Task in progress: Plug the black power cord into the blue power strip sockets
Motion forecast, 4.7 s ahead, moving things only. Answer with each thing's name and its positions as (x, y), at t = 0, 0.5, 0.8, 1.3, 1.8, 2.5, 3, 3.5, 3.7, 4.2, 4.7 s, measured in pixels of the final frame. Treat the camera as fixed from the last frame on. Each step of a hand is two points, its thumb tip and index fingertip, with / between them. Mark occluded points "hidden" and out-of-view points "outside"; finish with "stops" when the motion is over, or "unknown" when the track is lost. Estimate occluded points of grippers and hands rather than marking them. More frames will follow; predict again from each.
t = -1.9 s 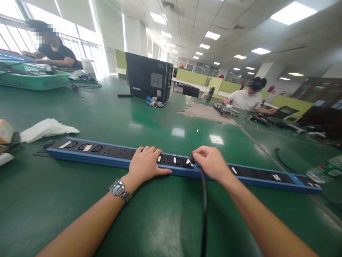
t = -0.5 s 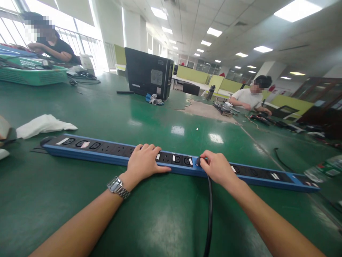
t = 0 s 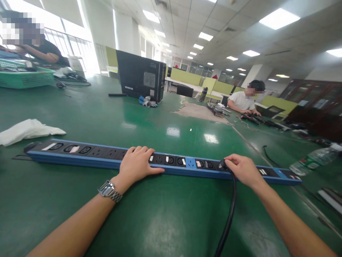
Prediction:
black power cord with plug: (223, 164) (223, 165) (224, 154) (162, 158) (180, 143) (195, 159) (201, 152) (222, 164) (223, 165) (190, 156) (170, 157)
right hand: (227, 159)/(225, 161) (223, 162)/(221, 163) (223, 151)/(222, 152) (164, 152)/(163, 155) (180, 142)/(178, 145) (196, 156)/(194, 158) (206, 149)/(204, 150) (224, 161)/(223, 163) (225, 161)/(222, 163) (192, 152)/(189, 154) (169, 151)/(167, 154)

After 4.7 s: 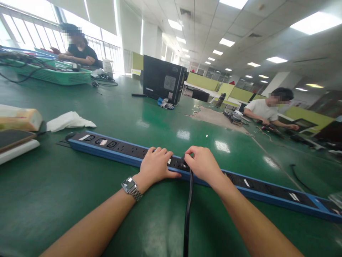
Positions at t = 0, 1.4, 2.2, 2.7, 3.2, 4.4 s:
black power cord with plug: (187, 161) (211, 168) (246, 174) (242, 178) (248, 157) (172, 163)
right hand: (187, 156)/(184, 158) (211, 166)/(209, 168) (247, 169)/(245, 171) (243, 175)/(240, 177) (251, 156)/(248, 157) (178, 157)/(178, 158)

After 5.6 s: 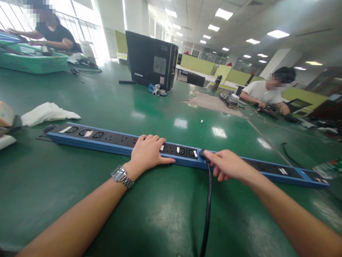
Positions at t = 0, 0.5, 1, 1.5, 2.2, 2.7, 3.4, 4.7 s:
black power cord with plug: (204, 154) (251, 161) (235, 159) (236, 163) (205, 147) (167, 144) (194, 149) (228, 153)
left hand: (174, 161)/(164, 145) (174, 161)/(164, 145) (174, 161)/(165, 145) (174, 161)/(164, 145) (177, 163)/(173, 136) (167, 147)/(170, 139) (193, 152)/(195, 142) (234, 155)/(233, 149)
right hand: (204, 153)/(208, 165) (257, 158)/(253, 169) (240, 157)/(239, 168) (238, 159)/(239, 169) (210, 146)/(208, 163) (239, 158)/(239, 154) (252, 164)/(249, 159) (252, 163)/(248, 158)

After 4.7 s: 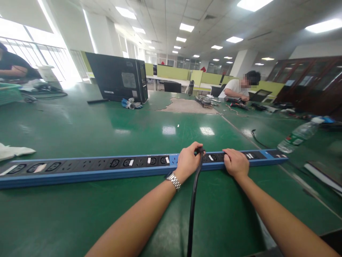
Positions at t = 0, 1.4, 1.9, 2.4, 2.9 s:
black power cord with plug: (199, 151) (204, 153) (206, 154) (209, 158) (136, 153)
left hand: (204, 152)/(203, 146) (207, 155)/(206, 149) (207, 157)/(208, 151) (207, 160)/(209, 156) (143, 155)/(142, 147)

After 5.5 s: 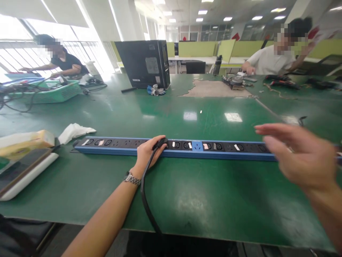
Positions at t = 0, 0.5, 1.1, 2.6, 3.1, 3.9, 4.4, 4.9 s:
black power cord with plug: (161, 143) (161, 141) (161, 140) (184, 142) (193, 141) (233, 142) (231, 141) (230, 141)
left hand: (165, 144)/(164, 136) (164, 146)/(163, 137) (164, 144)/(163, 136) (182, 143)/(180, 136) (197, 144)/(197, 138) (231, 145)/(232, 139) stops
right hand: (255, 141)/(253, 131) (233, 143)/(233, 141) (232, 143)/(231, 140) (233, 143)/(232, 140) (232, 142)/(230, 140) (251, 139)/(245, 139) stops

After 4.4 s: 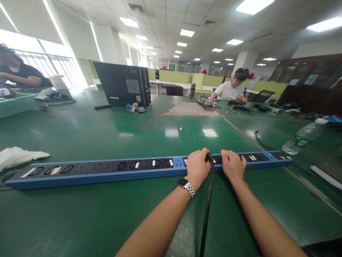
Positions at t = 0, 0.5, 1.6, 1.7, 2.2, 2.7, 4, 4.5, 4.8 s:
black power cord with plug: (209, 156) (208, 156) (142, 163) (144, 165) (175, 159) (178, 161) (214, 160) (189, 142) (140, 161)
left hand: (209, 160)/(210, 156) (210, 159)/(209, 154) (146, 165)/(145, 159) (148, 166)/(148, 159) (179, 161)/(177, 154) (181, 165)/(180, 157) (211, 162)/(212, 158) (192, 145)/(187, 138) (146, 162)/(143, 156)

